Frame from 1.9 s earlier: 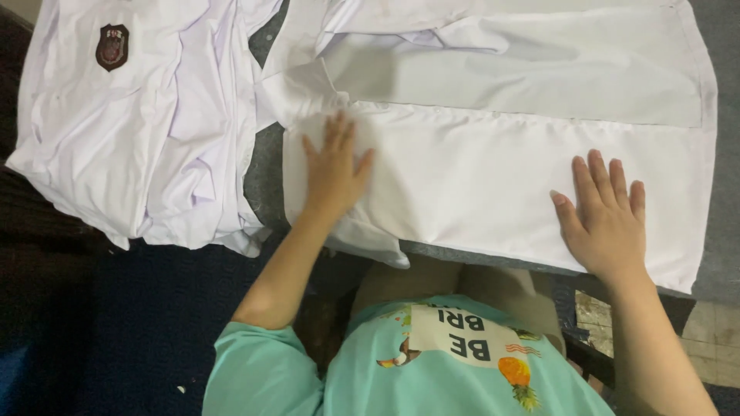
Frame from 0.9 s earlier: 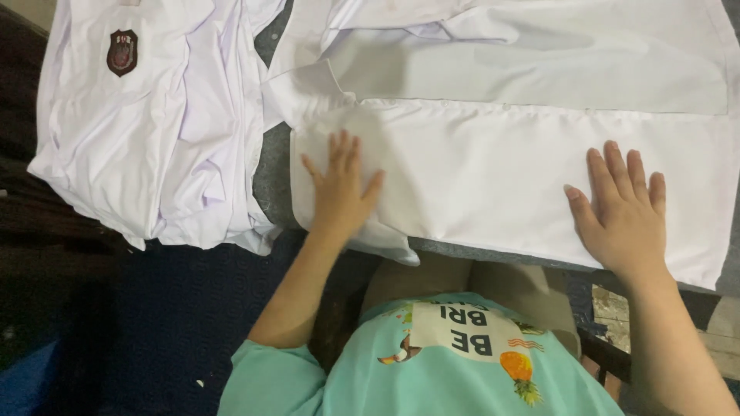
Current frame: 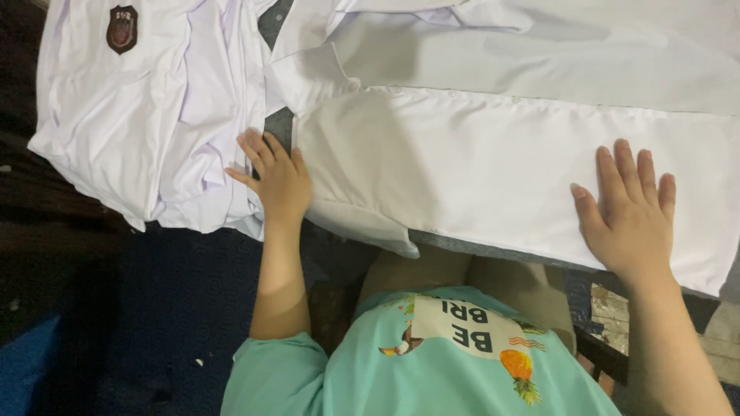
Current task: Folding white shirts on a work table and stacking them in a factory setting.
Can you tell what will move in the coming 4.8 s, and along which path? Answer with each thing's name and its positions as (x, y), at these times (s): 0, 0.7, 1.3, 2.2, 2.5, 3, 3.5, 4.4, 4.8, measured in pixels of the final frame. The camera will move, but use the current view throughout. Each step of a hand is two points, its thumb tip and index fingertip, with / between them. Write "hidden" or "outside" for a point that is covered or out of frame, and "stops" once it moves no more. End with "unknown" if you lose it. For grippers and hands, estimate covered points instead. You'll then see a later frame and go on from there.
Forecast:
left hand: (295, 150)/(269, 130) (435, 164)/(436, 163) (283, 119)/(283, 124) (296, 107)/(278, 99) (287, 107)/(270, 102) (286, 117)/(288, 123) (287, 109)/(290, 115) (365, 130)/(356, 111) (389, 140)/(379, 112)
right hand: (579, 188)/(602, 149) (581, 190)/(604, 151) (579, 191)/(602, 151) (577, 191)/(601, 152) (579, 192)/(602, 154) (580, 190)/(601, 151) (581, 189)/(602, 150) (529, 187)/(546, 142) (613, 157)/(634, 128)

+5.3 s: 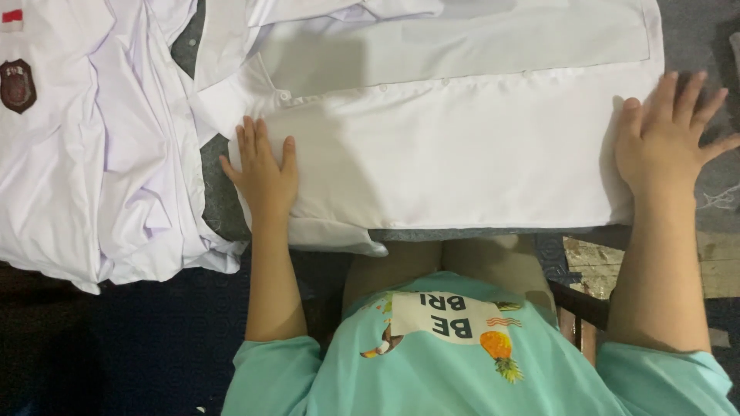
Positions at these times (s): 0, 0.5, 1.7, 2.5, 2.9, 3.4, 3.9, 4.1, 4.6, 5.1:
white button-up shirt: (451, 95) (447, 100) (436, 103) (433, 106) (435, 110) (436, 107) (444, 103) stops
left hand: (290, 142)/(261, 122) (401, 160)/(377, 124) (236, 203)/(236, 215) (251, 217)/(254, 232) (261, 228)/(256, 246) (249, 225)/(243, 244) (423, 174)/(405, 140) (421, 162)/(399, 126) (308, 147)/(281, 121) (391, 156)/(365, 121)
right hand: (633, 100)/(676, 76) (462, 173)/(477, 134) (644, 219)/(653, 223) (648, 218)/(631, 239) (670, 213)/(668, 236) (665, 215)/(666, 233) (477, 181)/(481, 144) (461, 168)/(468, 132) (593, 132)/(623, 95) (534, 136)/(582, 86)

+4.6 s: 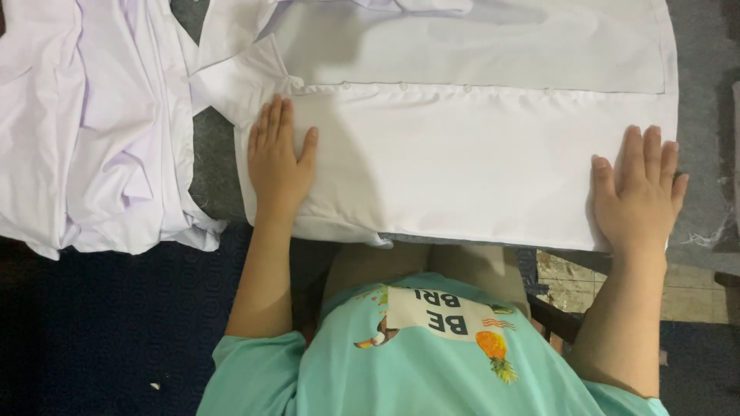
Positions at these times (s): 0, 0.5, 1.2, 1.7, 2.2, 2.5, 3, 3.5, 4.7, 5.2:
left hand: (313, 131)/(287, 100) (399, 153)/(377, 113) (305, 127)/(281, 94) (316, 122)/(295, 96) (381, 106)/(371, 84) (384, 104)/(375, 85) (544, 154)/(542, 102) (547, 158)/(540, 96) (550, 164)/(543, 91) (551, 165)/(540, 98)
right hand: (602, 158)/(633, 126) (546, 154)/(598, 111) (595, 134)/(612, 105) (621, 117)/(656, 98) (549, 96)/(555, 92) (549, 94)/(557, 93) (563, 78)/(560, 82) (592, 133)/(617, 102) (639, 133)/(702, 116) (632, 192)/(656, 165)

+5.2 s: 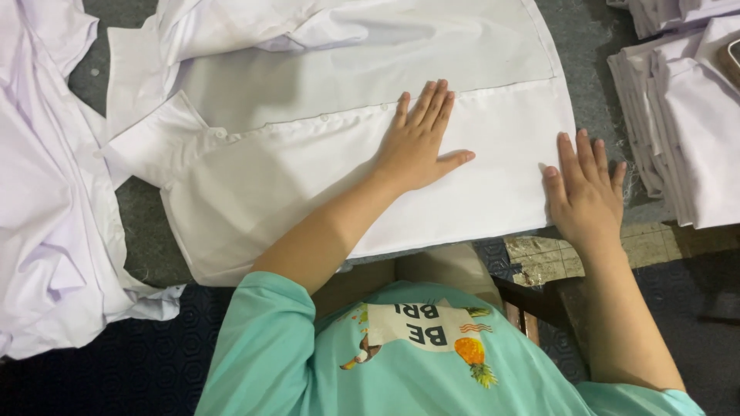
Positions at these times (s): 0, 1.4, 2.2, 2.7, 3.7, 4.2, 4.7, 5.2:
left hand: (473, 156)/(450, 96) (336, 185)/(314, 147) (224, 191)/(187, 165) (204, 116)/(172, 100) (142, 119)/(148, 139) (123, 123)/(99, 124) (124, 138)/(89, 121) (112, 134)/(98, 125)
right hand: (547, 165)/(564, 135) (416, 161)/(424, 120) (417, 165)/(423, 122) (420, 165)/(424, 123) (355, 184)/(340, 134) (203, 207)/(178, 159) (174, 204)/(159, 159) (172, 202)/(157, 159)

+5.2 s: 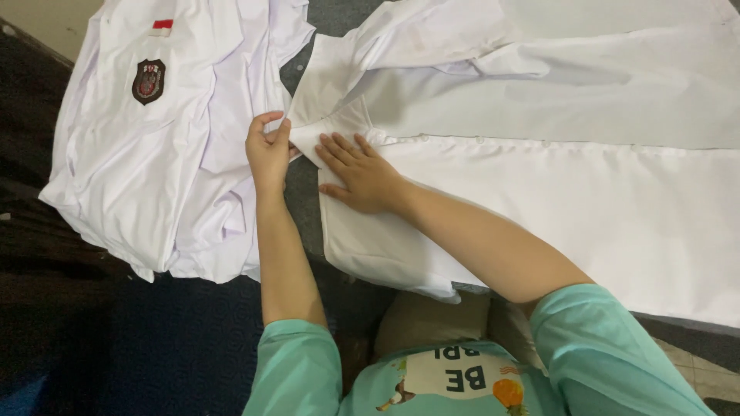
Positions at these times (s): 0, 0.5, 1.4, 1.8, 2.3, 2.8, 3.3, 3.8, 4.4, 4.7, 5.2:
white button-up shirt: (520, 143) (509, 142) (492, 140) (509, 144) (521, 147) (509, 145) (489, 142) (478, 140) (467, 140) stops
left hand: (288, 122)/(280, 113) (283, 129)/(271, 109) (287, 124)/(269, 101) (294, 126)/(294, 120) (289, 123)/(290, 117) (291, 121)/(292, 115) (292, 121)/(293, 114) (324, 153)/(274, 102) (324, 154)/(272, 99) (323, 159)/(272, 100) (322, 146)/(271, 93)
right hand: (319, 188)/(317, 149) (318, 189)/(317, 150) (317, 187)/(314, 149) (325, 198)/(321, 158) (374, 279)/(358, 235) (344, 223)/(351, 173) (330, 254)/(324, 201) (339, 212)/(331, 165) (334, 226)/(321, 184) (336, 236)/(321, 188) (336, 244)/(318, 195)

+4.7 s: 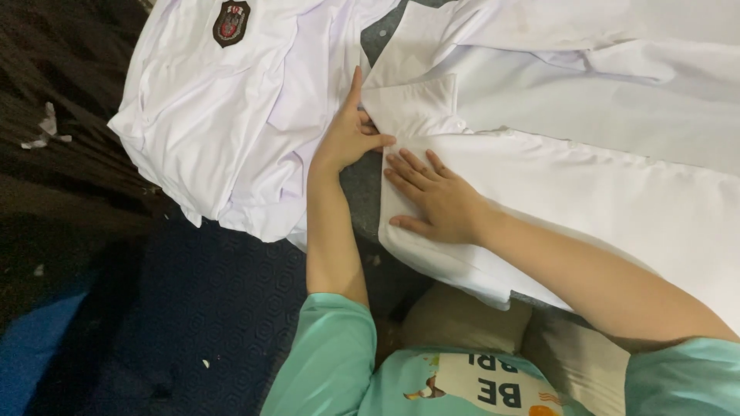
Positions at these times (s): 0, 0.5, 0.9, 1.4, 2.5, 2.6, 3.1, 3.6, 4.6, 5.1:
white button-up shirt: (561, 146) (558, 145) (565, 142) (562, 141) (616, 153) (626, 156) (639, 163) (635, 162) (627, 159) (602, 164)
left hand: (393, 140)/(353, 68) (395, 126)/(353, 60) (388, 149)/(354, 73) (388, 141)/(348, 69) (378, 111)/(357, 64) (390, 98)/(373, 58) (406, 86)/(392, 84) (405, 85)/(392, 88) (405, 91)/(402, 70) (423, 16)/(422, 4)
right hand: (392, 223)/(385, 170) (392, 231)/(383, 177) (391, 229)/(385, 179) (391, 229)/(379, 184) (434, 208)/(439, 161) (462, 218)/(468, 169) (728, 224)/outside outside outside outside

